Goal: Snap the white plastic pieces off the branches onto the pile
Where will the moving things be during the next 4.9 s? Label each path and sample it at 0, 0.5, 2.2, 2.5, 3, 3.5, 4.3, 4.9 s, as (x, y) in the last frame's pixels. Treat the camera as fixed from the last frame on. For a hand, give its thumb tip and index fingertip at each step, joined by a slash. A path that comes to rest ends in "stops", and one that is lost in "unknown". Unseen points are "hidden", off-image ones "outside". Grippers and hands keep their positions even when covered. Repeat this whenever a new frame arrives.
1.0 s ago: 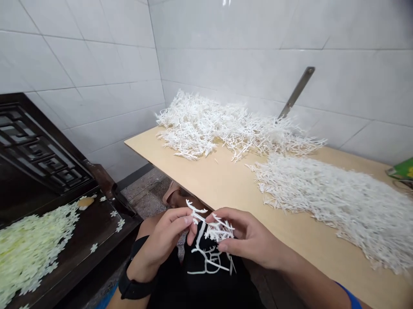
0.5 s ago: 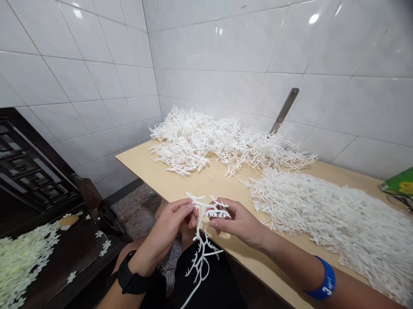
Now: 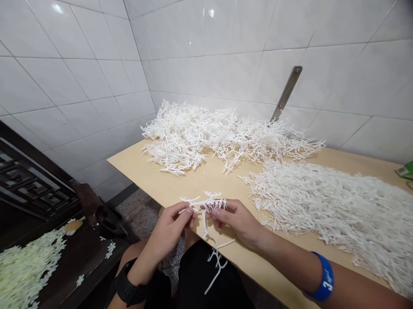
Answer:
white plastic branch with long stem: (207, 233) (205, 235) (220, 225) (219, 226) (215, 221) (214, 227) (216, 224) (209, 215)
small bunch of white plastic sprigs: (215, 205) (217, 211) (223, 194) (222, 195) (224, 198) (228, 198) (222, 200) (237, 190)
right hand: (210, 211)/(208, 219) (207, 221)/(205, 222) (214, 197)/(227, 214) (217, 200)/(229, 216) (216, 197)/(222, 215) (218, 198)/(225, 215) (223, 204)/(224, 211) (250, 191)/(240, 192)

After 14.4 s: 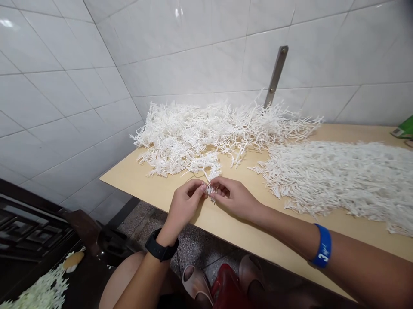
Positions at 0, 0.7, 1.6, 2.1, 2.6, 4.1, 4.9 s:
bushy white plastic branch: (210, 173) (212, 172) (208, 174) (207, 176) (213, 179) (215, 184) (207, 172)
small bunch of white plastic sprigs: hidden hidden hidden hidden hidden (210, 208) (216, 196)
left hand: (207, 186)/(208, 190) (204, 183)/(205, 201) (208, 182)/(209, 194) (207, 184)/(204, 198) (214, 191)/(218, 198) (217, 195)/(212, 223) (209, 179)/(217, 179)
right hand: (211, 195)/(209, 190) (217, 180)/(219, 182) (214, 185)/(215, 182) (212, 196)/(205, 192) (204, 214)/(207, 216) (197, 212)/(208, 231) (210, 199)/(213, 215)

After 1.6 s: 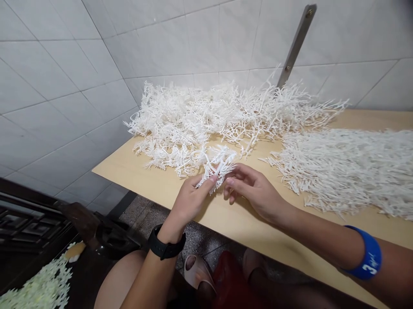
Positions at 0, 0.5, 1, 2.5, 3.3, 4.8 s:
bushy white plastic branch: (217, 167) (216, 170) (224, 173) (229, 180) (218, 164) (222, 164)
small bunch of white plastic sprigs: hidden hidden hidden (220, 208) (227, 194) (229, 186)
left hand: (216, 176)/(217, 190) (215, 178)/(212, 195) (224, 187)/(227, 195) (230, 193)/(223, 225) (219, 174)/(227, 173) (224, 180)/(230, 184)
right hand: (225, 181)/(224, 177) (221, 193)/(213, 187) (213, 215)/(215, 215) (206, 215)/(218, 234) (221, 198)/(223, 215) (230, 188)/(221, 189)

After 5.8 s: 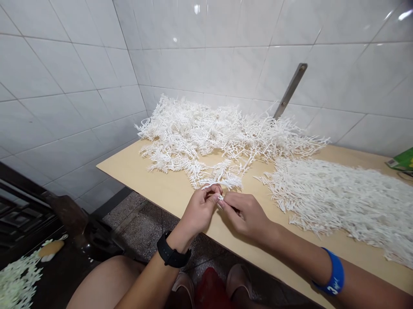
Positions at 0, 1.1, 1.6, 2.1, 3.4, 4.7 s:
bushy white plastic branch: (221, 175) (221, 175) (221, 175) (221, 175) (204, 178) (206, 181)
small bunch of white plastic sprigs: (220, 197) (224, 211) (223, 208) (222, 210) hidden hidden
left hand: (225, 194)/(219, 198) (225, 208)/(214, 221) (213, 196)/(217, 208) (203, 201)/(208, 202) (192, 186)/(198, 192) (196, 177)/(203, 172)
right hand: (220, 204)/(229, 219) (225, 210)/(243, 229) (224, 212)/(246, 219) (221, 213)/(240, 214) (247, 220)/(234, 198) (277, 147)/(271, 142)

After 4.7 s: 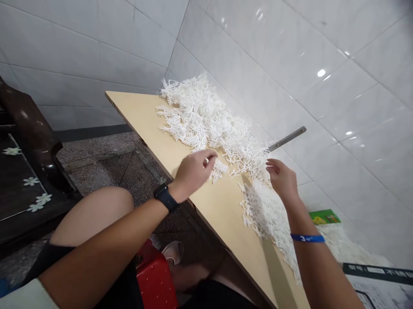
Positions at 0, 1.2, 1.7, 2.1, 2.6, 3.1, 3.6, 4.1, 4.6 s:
bushy white plastic branch: (218, 168) (219, 179) (225, 182) (233, 180) (230, 178) (231, 180) (232, 175) (233, 176) (238, 181)
left hand: (215, 162)/(218, 161) (207, 172)/(205, 174) (213, 175)/(210, 174) (223, 185)/(227, 181) (215, 167)/(214, 169) (222, 194)/(221, 189) (223, 185)/(215, 185) (226, 188)/(214, 188) (231, 172)/(231, 191)
right hand: (270, 172)/(267, 167) (229, 186)/(223, 192) (220, 190)/(220, 202) (227, 189)/(217, 202) (232, 184)/(221, 193) (238, 182)/(228, 190) (235, 188)/(221, 187) (228, 188)/(223, 198) (236, 192)/(222, 196)

